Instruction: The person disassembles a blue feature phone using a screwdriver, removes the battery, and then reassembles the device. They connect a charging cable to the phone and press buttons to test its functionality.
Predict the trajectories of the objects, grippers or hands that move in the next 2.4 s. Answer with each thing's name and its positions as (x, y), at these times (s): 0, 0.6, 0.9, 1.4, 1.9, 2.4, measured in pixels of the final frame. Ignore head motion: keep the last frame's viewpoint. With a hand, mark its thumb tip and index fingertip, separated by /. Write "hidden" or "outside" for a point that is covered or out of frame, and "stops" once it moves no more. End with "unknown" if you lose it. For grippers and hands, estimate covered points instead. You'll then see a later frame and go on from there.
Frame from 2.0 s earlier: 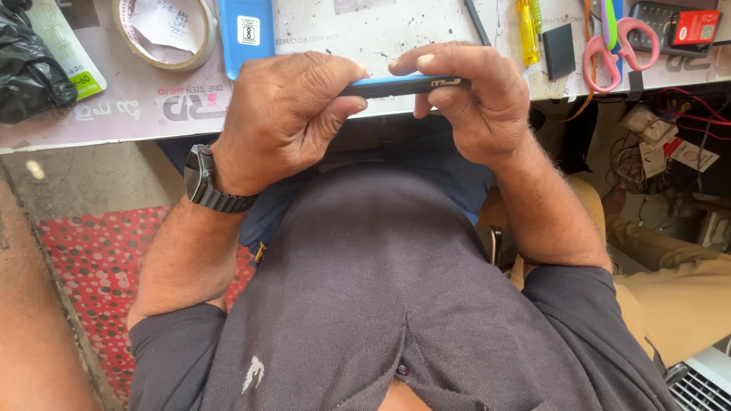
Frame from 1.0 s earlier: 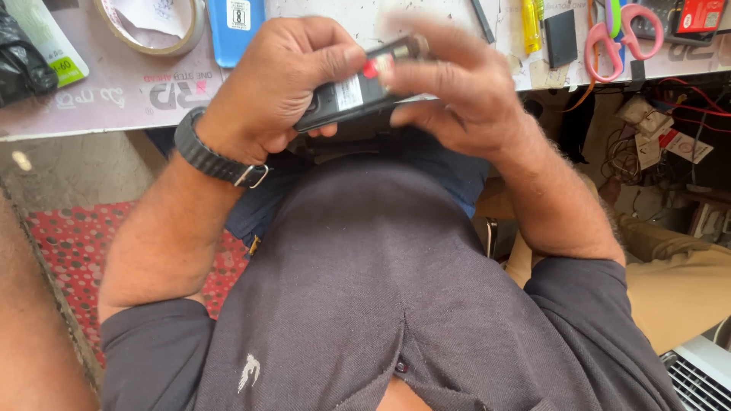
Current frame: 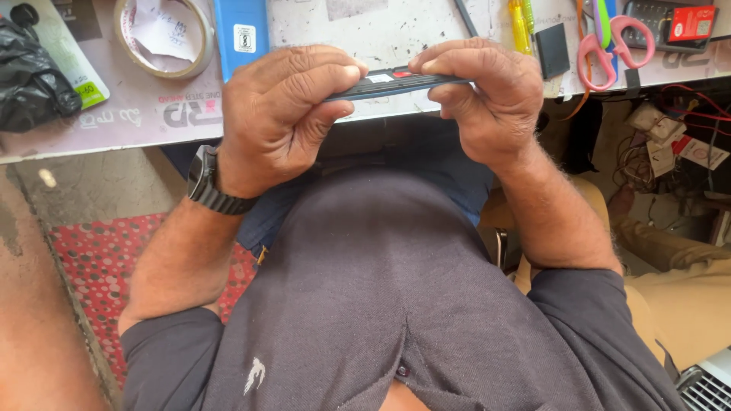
blue feature phone with open black back: (394, 86) (390, 92) (382, 88) (370, 87) (372, 83) (377, 71)
left hand: (362, 104)/(356, 69) (376, 115)/(371, 85) (377, 100)/(365, 77) (351, 102)/(341, 76) (310, 57)/(338, 57) (346, 74)/(338, 44)
right hand: (434, 93)/(434, 69) (407, 105)/(417, 76) (384, 96)/(398, 71) (410, 94)/(405, 72) (407, 95)/(412, 64) (422, 71)/(419, 55)

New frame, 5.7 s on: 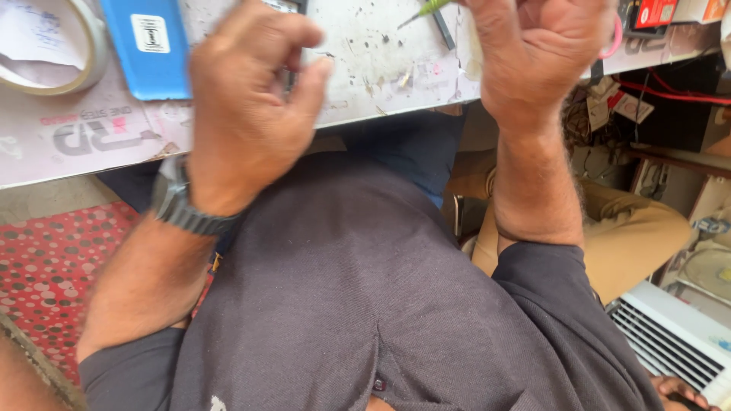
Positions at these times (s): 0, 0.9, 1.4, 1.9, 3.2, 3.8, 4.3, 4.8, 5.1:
green precision screwdriver: hidden (443, 5) (459, 5) outside outside outside outside outside outside
left hand: (319, 59)/(310, 50) (363, 50)/(358, 53) (360, 50)/(351, 57) (341, 69)/(303, 18) (341, 96)/(297, 32) (342, 96)/(298, 32) (341, 92)/(298, 28) (341, 97)/(298, 34) (344, 99)/(299, 34)

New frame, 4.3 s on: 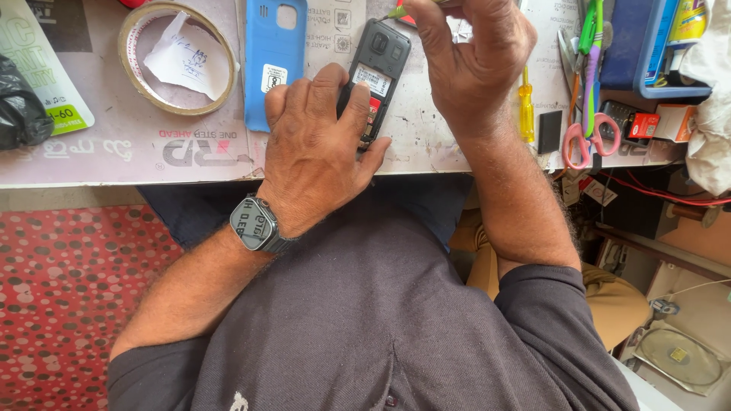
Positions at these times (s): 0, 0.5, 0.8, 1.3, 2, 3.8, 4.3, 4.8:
green precision screwdriver: (400, 11) (418, 5) (431, 4) (432, 4) (398, 11) hidden hidden (479, 95)
left hand: (384, 144)/(364, 89) (383, 148)/(363, 93) (385, 150)/(364, 93) (385, 150)/(364, 93) (381, 144)/(364, 90) (379, 134)/(357, 80) (364, 133)/(347, 79) (359, 134)/(348, 70)

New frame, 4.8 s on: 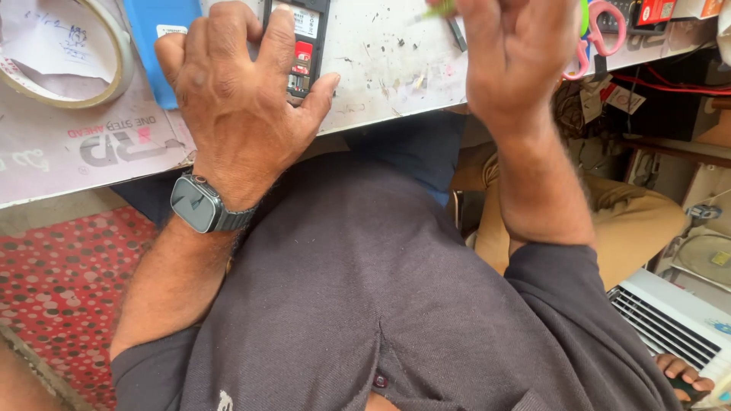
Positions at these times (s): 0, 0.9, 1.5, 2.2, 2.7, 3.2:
blue feature phone with open black back: (299, 27) (311, 16) (311, 16) (311, 16) (311, 16) (299, 22)
green precision screwdriver: (441, 10) (486, 27) (455, 32) (463, 21) (469, 27) outside
left hand: (319, 89)/(281, 14) (332, 81)/(338, 66) (348, 81)/(355, 81) (358, 73)/(352, 86) (360, 59)/(354, 67) (332, 78)/(303, 10)
right hand: (473, 3)/outside (485, 20)/outside (455, 37)/outside (460, 31)/outside (458, 36)/outside outside

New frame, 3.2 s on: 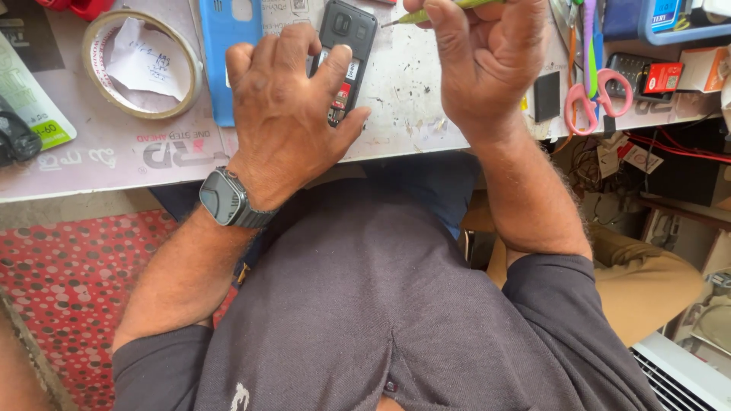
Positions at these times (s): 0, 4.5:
left hand: (362, 113)/(344, 54) (345, 94)/(322, 36)
right hand: (438, 3)/outside (465, 30)/(477, 25)

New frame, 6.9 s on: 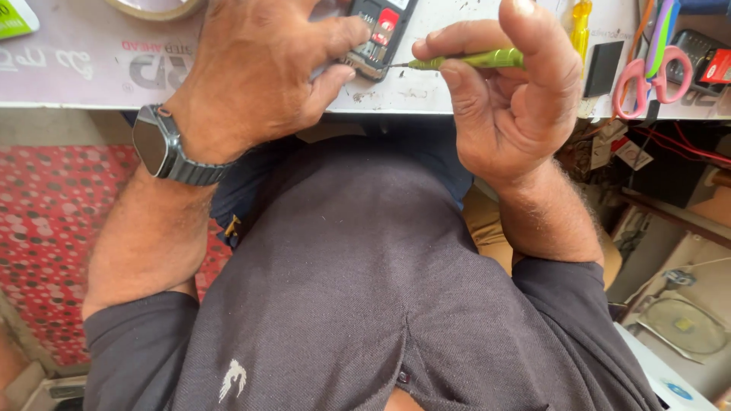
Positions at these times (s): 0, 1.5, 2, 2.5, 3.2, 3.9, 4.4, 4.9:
blue feature phone with open black back: (382, 21) (393, 15) (404, 2) outside outside outside outside (351, 13)
green precision screwdriver: (463, 62) (415, 46) (400, 58) (373, 59) (360, 53) hidden hidden (535, 58)
left hand: (341, 71)/(350, 38) (336, 31)/(361, 24) (360, 34)/(372, 24) (349, 35)/(376, 25) (336, 34)/(367, 27) (337, 37)/(354, 33) (338, 31)/(361, 24) (273, 36)/(305, 33)
right hand: (450, 68)/(521, 3) (406, 55)/outside (385, 63)/(413, 14) (388, 65)/(386, 44) (358, 67)/(356, 27) (351, 72)/(344, 22) (362, 65)/(340, 29) (565, 52)/(603, 29)

